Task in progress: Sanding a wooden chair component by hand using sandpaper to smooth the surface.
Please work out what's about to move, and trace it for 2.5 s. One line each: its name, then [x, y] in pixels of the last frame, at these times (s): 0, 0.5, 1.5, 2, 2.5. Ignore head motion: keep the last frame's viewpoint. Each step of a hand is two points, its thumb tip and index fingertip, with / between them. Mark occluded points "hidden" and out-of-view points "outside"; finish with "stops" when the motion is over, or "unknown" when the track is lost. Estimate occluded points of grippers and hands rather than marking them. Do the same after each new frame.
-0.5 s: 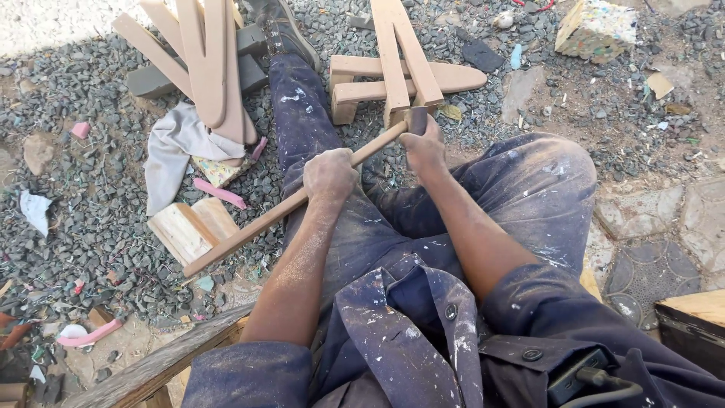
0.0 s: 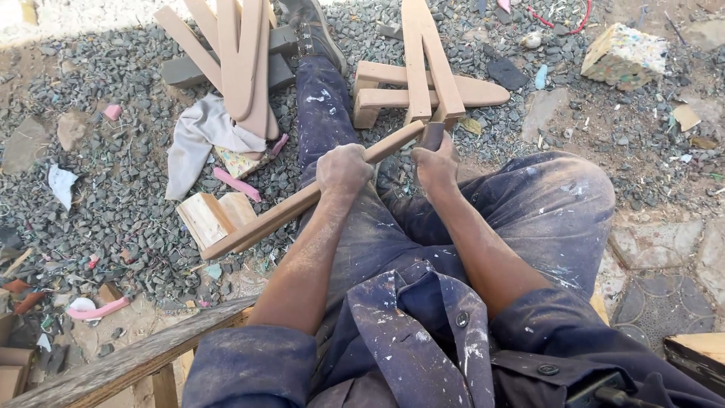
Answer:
right hand: [419, 157]/[425, 142] [420, 149]/[426, 136] [418, 155]/[425, 142] [421, 153]/[428, 142] [421, 158]/[413, 133]

